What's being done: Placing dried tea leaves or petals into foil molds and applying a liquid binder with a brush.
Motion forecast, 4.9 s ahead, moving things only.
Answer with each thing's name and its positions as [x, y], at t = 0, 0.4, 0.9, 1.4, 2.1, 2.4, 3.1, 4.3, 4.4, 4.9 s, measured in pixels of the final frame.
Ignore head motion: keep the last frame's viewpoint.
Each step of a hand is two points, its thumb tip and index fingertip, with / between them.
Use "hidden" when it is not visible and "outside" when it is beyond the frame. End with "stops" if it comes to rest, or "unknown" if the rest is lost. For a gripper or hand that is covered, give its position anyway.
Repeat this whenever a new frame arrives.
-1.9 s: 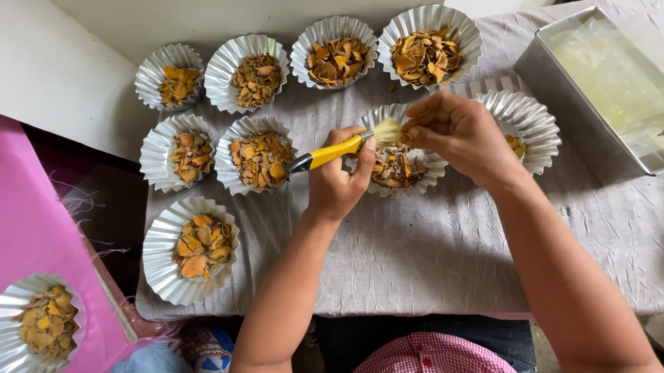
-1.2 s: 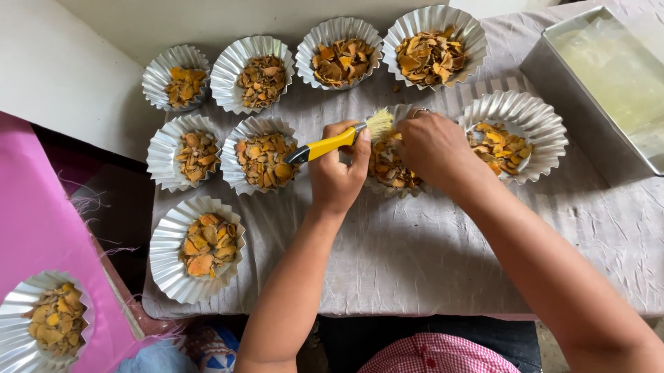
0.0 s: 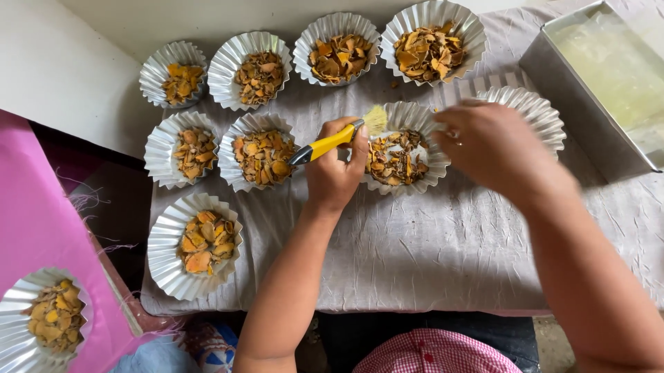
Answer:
yellow-handled brush: [336, 140] [337, 141] [335, 150] [340, 146] [337, 143] [338, 154] [337, 141] [337, 140] [337, 140] [346, 145]
left hand: [363, 132]/[358, 121] [365, 132]/[357, 120] [368, 141]/[364, 127] [369, 139]/[361, 124] [368, 134]/[356, 119] [370, 145]/[363, 130] [367, 137]/[360, 124] [366, 132]/[358, 122] [366, 132]/[358, 122] [377, 143]/[374, 132]
right hand: [434, 137]/[430, 122] [414, 154]/[413, 150] [410, 128]/[408, 123] [494, 129]/[491, 123] [410, 156]/[418, 159] [416, 132]/[415, 124] [484, 132]/[483, 114] [401, 168]/[401, 156] [403, 164]/[403, 156] [413, 131]/[405, 120]

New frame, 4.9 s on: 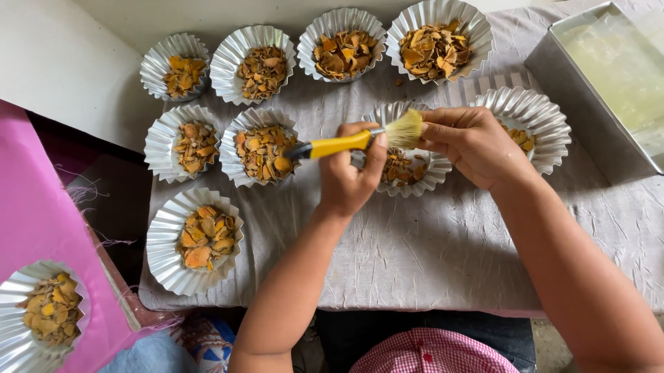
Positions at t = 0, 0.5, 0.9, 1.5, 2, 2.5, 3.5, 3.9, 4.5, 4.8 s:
yellow-handled brush: [353, 141] [348, 140] [343, 134] [339, 132] [340, 132] [349, 142] [339, 135] [339, 132] stops
left hand: [384, 139]/[381, 128] [378, 137]/[370, 126] [373, 129]/[366, 121] [369, 128]/[362, 119] [371, 127]/[363, 120] [384, 139]/[379, 129] [371, 129]/[365, 120] [370, 127]/[363, 118] stops
right hand: [420, 128]/[413, 117] [510, 126]/[504, 112] [414, 187]/[415, 160] [396, 173]/[410, 151] [414, 154]/[412, 154] [418, 133]/[414, 124] [500, 137]/[514, 137] [430, 157]/[423, 137] [398, 173]/[391, 145] [406, 161]/[400, 153]

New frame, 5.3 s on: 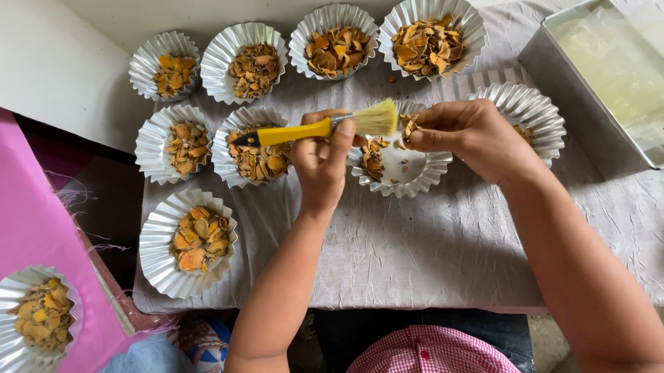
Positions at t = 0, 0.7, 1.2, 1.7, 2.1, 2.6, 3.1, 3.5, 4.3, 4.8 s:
yellow-handled brush: [316, 128] [322, 129] [332, 129] [333, 127] [327, 125] [328, 126] [329, 127] [324, 129] [340, 144] [330, 133]
pinch of dried orange slices: hidden hidden hidden hidden hidden hidden [393, 144] [396, 141] [418, 126] hidden
left hand: [353, 124]/[351, 116] [357, 128]/[353, 124] [361, 128]/[355, 123] [363, 125]/[355, 116] [353, 120]/[348, 112] [357, 122]/[350, 114] [358, 123]/[350, 114] [356, 122]/[348, 115] [377, 136]/[370, 128] [364, 131]/[360, 124]
right hand: [411, 138]/[410, 123] [428, 142]/[421, 131] [520, 142]/[510, 131] [407, 178]/[412, 164] [377, 172]/[373, 149] [397, 161]/[400, 138] [405, 156]/[403, 147] [411, 150]/[405, 137] [420, 130]/[412, 124] [505, 131]/[492, 121]

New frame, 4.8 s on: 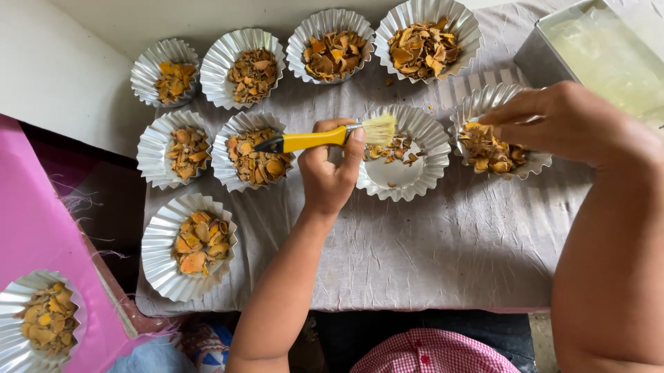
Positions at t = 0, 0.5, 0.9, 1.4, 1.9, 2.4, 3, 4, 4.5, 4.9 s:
yellow-handled brush: [325, 138] [368, 151] [362, 147] [326, 133] [318, 133] [332, 140] [324, 136] [319, 136] [316, 139] [361, 150]
pinch of dried orange slices: hidden hidden hidden hidden [377, 149] [412, 119] hidden hidden hidden hidden
left hand: [358, 135]/[354, 128] [391, 175]/[382, 170] [391, 148]/[387, 137] [353, 125]/[347, 118] [348, 124]/[343, 117] [362, 133]/[357, 125] [351, 127]/[345, 118] [348, 126]/[340, 116] [346, 133]/[341, 123] [391, 152]/[383, 146]
right hand: [499, 133]/[487, 123] [451, 126]/[447, 110] [432, 135]/[431, 117] [392, 157]/[392, 142] [385, 154]/[388, 150] [413, 128]/[411, 121] [391, 160]/[384, 148] [392, 142]/[389, 134] [454, 115]/[447, 108] [438, 126]/[443, 113]

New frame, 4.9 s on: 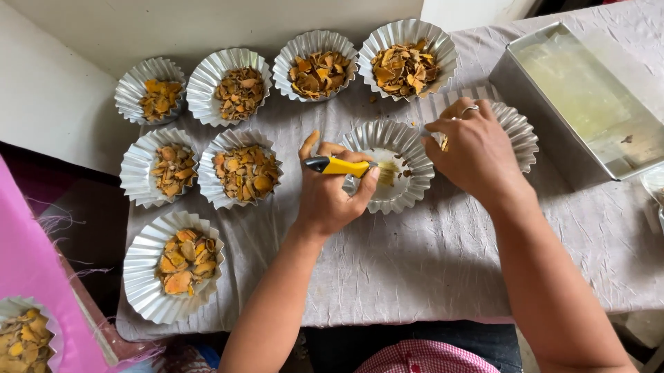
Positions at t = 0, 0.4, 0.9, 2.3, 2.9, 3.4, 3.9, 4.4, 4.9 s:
yellow-handled brush: [351, 168] [397, 160] [374, 154] [310, 128] [307, 124] [303, 125] [302, 126] [313, 140] [305, 131]
left hand: [380, 170]/[372, 163] [406, 178]/[390, 179] [385, 179]/[368, 180] [332, 129]/[331, 129] [331, 125]/[328, 129] [328, 123]/[324, 127] [328, 126]/[325, 128] [346, 140]/[348, 135] [334, 135]/[334, 128]
right hand: [424, 144]/[428, 131] [422, 144]/[424, 139] [424, 146]/[425, 144] [380, 163]/[387, 148] [361, 166]/[376, 153] [361, 161]/[362, 156] [362, 161]/[364, 157] [396, 134]/[393, 129] [483, 129]/[483, 123]

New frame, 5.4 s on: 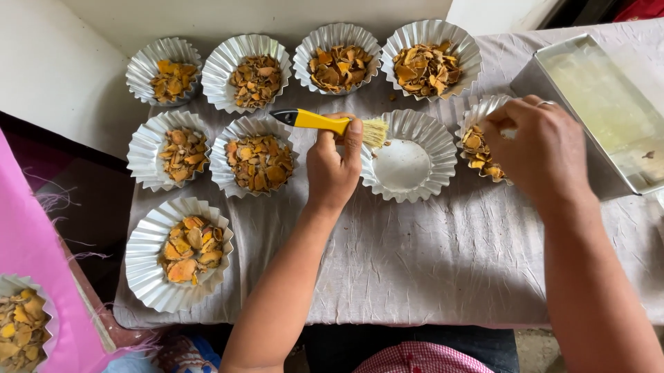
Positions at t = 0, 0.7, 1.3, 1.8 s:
yellow-handled brush: [330, 124] [323, 121] stops
left hand: [357, 129]/[354, 123] [353, 120]/[346, 116] [345, 120]/[342, 114] [346, 125]/[347, 118]
right hand: [484, 124]/[492, 125] [368, 158]/[374, 155] [384, 149]/[391, 147] [519, 130]/[536, 144]

